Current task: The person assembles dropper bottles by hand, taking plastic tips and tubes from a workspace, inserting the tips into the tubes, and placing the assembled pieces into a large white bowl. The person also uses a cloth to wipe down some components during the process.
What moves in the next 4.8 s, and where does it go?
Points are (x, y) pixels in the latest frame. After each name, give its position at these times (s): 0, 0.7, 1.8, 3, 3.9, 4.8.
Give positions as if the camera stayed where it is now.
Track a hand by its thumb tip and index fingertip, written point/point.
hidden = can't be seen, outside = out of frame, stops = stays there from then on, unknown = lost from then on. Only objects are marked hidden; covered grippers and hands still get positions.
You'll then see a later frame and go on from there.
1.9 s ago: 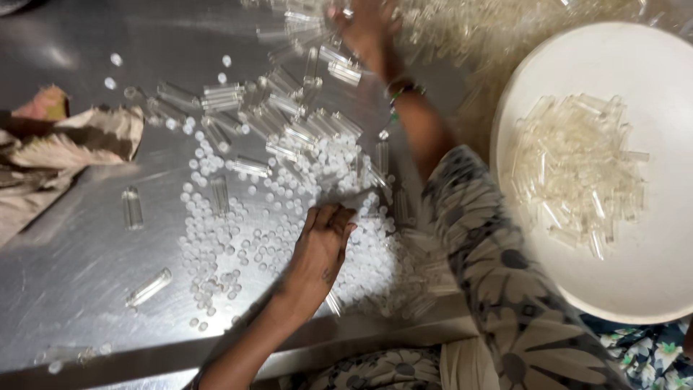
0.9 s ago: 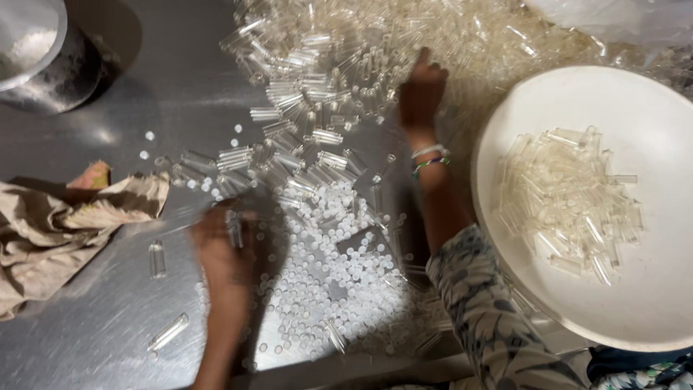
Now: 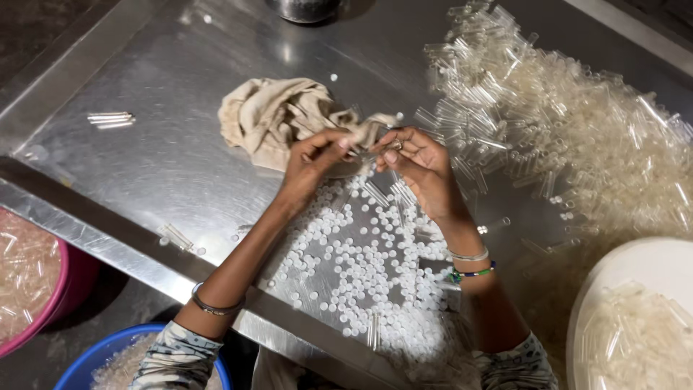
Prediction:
beige cloth rag: (292, 121) (294, 139) (298, 138) (287, 139) (390, 141) (421, 251)
clear plastic tube: (387, 147) (391, 142) (382, 166) (384, 178) hidden hidden
left hand: (344, 141)/(352, 137) (348, 161)/(360, 167) (350, 166)/(363, 171) (338, 157)/(353, 151) (360, 163)/(347, 126) (422, 334)/(438, 299)
right hand: (391, 154)/(384, 141) (394, 143)/(392, 135) (389, 170)/(384, 160) (375, 181)/(384, 175) (612, 212)/(667, 222) (503, 310)/(510, 277)

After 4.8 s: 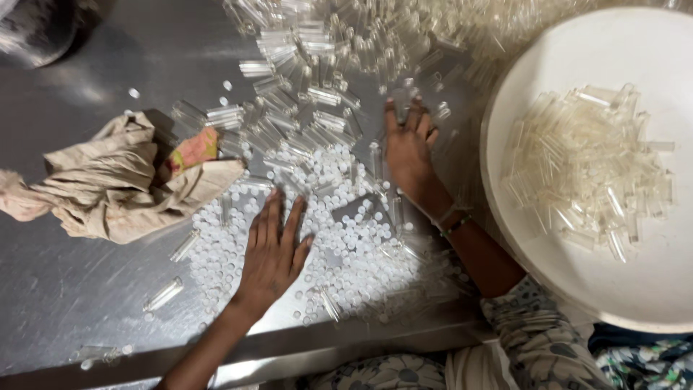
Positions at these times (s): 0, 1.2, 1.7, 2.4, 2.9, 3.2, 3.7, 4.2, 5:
bunch of clear tubes with white tips: hidden (410, 192) (376, 231) (382, 231) (377, 252) (396, 236) (428, 208) (414, 220) (376, 269)
left hand: (308, 236)/(298, 197) (326, 249)/(328, 236) (354, 254)/(357, 241) (349, 249)/(346, 223) (340, 260)/(334, 221) (300, 263)/(319, 225) (333, 245)/(340, 233) (338, 246)/(348, 238) (328, 269)/(327, 221)
right hand: (402, 138)/(391, 102) (412, 202)/(414, 189) (387, 231)/(386, 220) (389, 230)/(391, 222) (385, 249)/(383, 242) (366, 262)/(357, 243) (402, 213)/(403, 208) (403, 224)/(408, 212) (360, 265)/(360, 254)

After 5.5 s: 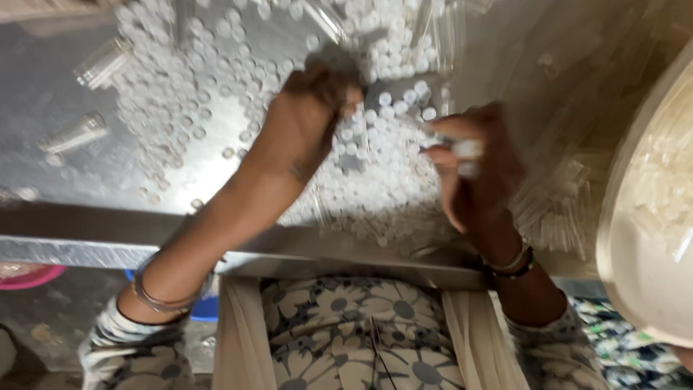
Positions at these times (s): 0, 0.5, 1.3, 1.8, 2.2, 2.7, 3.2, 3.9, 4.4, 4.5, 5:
bunch of clear tubes with white tips: (463, 152) (489, 148) (494, 187) (436, 142) (516, 169) (504, 179) (436, 165) (559, 86) (491, 107) (508, 109) (543, 126)
left hand: (328, 115)/(355, 103) (395, 136)/(408, 120) (377, 153)/(413, 129) (381, 110)/(381, 92) (399, 132)/(402, 121) (373, 156)/(416, 153) (332, 144)/(385, 110) (323, 136)/(350, 106) (403, 139)/(410, 137) (408, 144)/(415, 138) (407, 140)/(414, 130)
right hand: (434, 139)/(441, 125) (463, 142)/(474, 127) (447, 156)/(468, 152) (404, 134)/(425, 121) (487, 159)/(500, 154) (452, 169)/(484, 161) (407, 139)/(433, 149) (515, 61)/(535, 45) (465, 102)/(471, 62) (471, 99)/(479, 71) (484, 108)/(524, 82)

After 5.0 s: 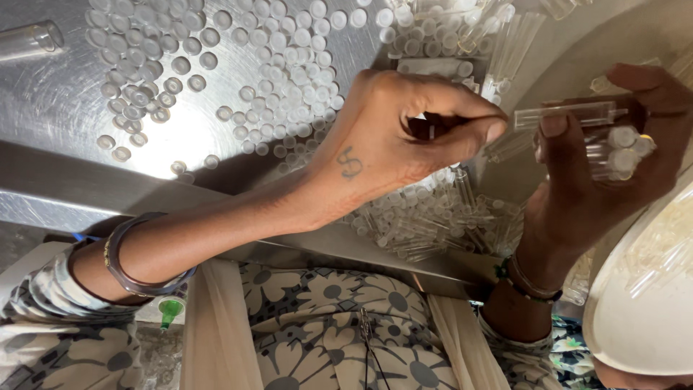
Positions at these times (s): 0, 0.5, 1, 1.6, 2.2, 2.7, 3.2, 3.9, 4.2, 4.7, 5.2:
bunch of clear tubes with white tips: (612, 149) (506, 173) (585, 150) (541, 96) (634, 167) (527, 143) (652, 188) hidden hidden hidden hidden
bunch of clear tubes with white tips: hidden hidden hidden hidden hidden hidden hidden hidden (467, 176) (499, 135) (520, 173)
handful of white plastic tips: hidden hidden hidden hidden hidden hidden hidden hidden hidden (390, 95) (408, 114)
left hand: (490, 130)/(496, 122) (412, 95)/(460, 55) (326, 97)/(375, 36) (450, 84)/(468, 74) (460, 126)/(524, 108) (450, 95)/(520, 77) (375, 130)/(399, 53) (357, 124)/(350, 111) (379, 83)/(361, 80) (401, 59)/(411, 65) (450, 128)/(449, 126)
right hand: (551, 117)/(606, 99) (466, 125)/(481, 123) (526, 124)/(547, 105) (522, 92)/(537, 81) (557, 150)/(582, 138) (481, 124)/(513, 125) (480, 104)/(506, 102) (538, 179)/(556, 194) (456, 182)/(476, 164) (476, 134)/(475, 113) (509, 164)/(542, 155)

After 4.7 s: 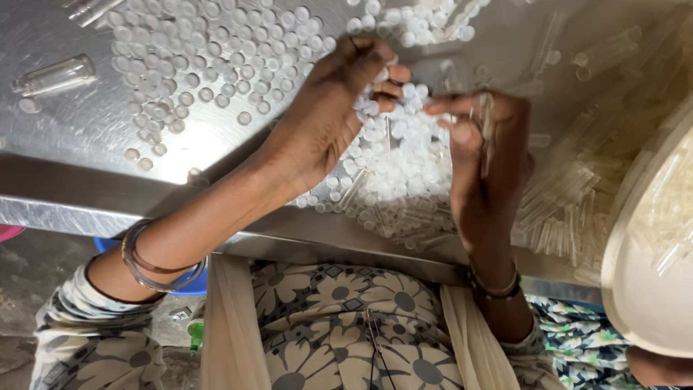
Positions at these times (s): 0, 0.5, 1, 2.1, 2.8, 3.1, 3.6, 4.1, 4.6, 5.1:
bunch of clear tubes with white tips: (485, 121) (513, 158) (517, 153) (502, 190) (462, 166) (587, 113) (546, 117) (538, 197) (451, 171) (583, 81)
handful of white plastic tips: (375, 91) (387, 109) (415, 110) (431, 164) (418, 150) (412, 144) (403, 135) (418, 125) (396, 94) (402, 115)
left hand: (380, 54)/(393, 59) (428, 120)/(432, 117) (386, 153)/(458, 109) (397, 147)/(475, 114) (312, 119)/(374, 81) (368, 107)/(412, 91) (438, 159)/(452, 147) (450, 154)/(473, 129) (433, 111)/(444, 94) (444, 137)/(460, 77)
right hand: (461, 122)/(459, 101) (500, 150)/(535, 137) (514, 147)/(528, 141) (479, 175)/(522, 173) (445, 147)/(448, 145) (562, 102)/(563, 89) (525, 104)/(542, 92) (488, 186)/(517, 166) (436, 152)/(433, 133) (557, 60)/(570, 45)

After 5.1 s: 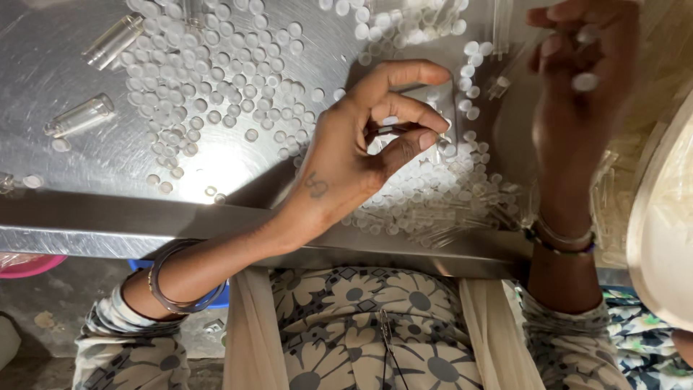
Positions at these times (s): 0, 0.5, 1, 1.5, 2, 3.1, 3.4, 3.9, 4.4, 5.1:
bunch of clear tubes with white tips: (585, 60) (533, 84) (475, 177) (452, 152) (506, 10) (446, 175) (574, 90) outside (555, 173) (644, 89)
handful of white plastic tips: (390, 121) (407, 128) (402, 127) (397, 126) (392, 124) (365, 92) (373, 117) hidden hidden hidden
left hand: (434, 138)/(442, 77) (451, 153)/(466, 69) (312, 97)/outside (320, 133)/(348, 80) (437, 133)/(442, 127) (386, 102)/(411, 76) (416, 118)/(428, 107) (432, 151)/(435, 150) (420, 157)/(444, 95) (320, 108)/(364, 40)
right hand: (555, 41)/(564, 25) (500, 77)/(519, 65) (456, 160)/(474, 160) (416, 132)/(441, 130) outside (422, 150)/(451, 143) (528, 81)/(516, 63) outside (495, 180)/(493, 164) (459, 89)/(481, 74)

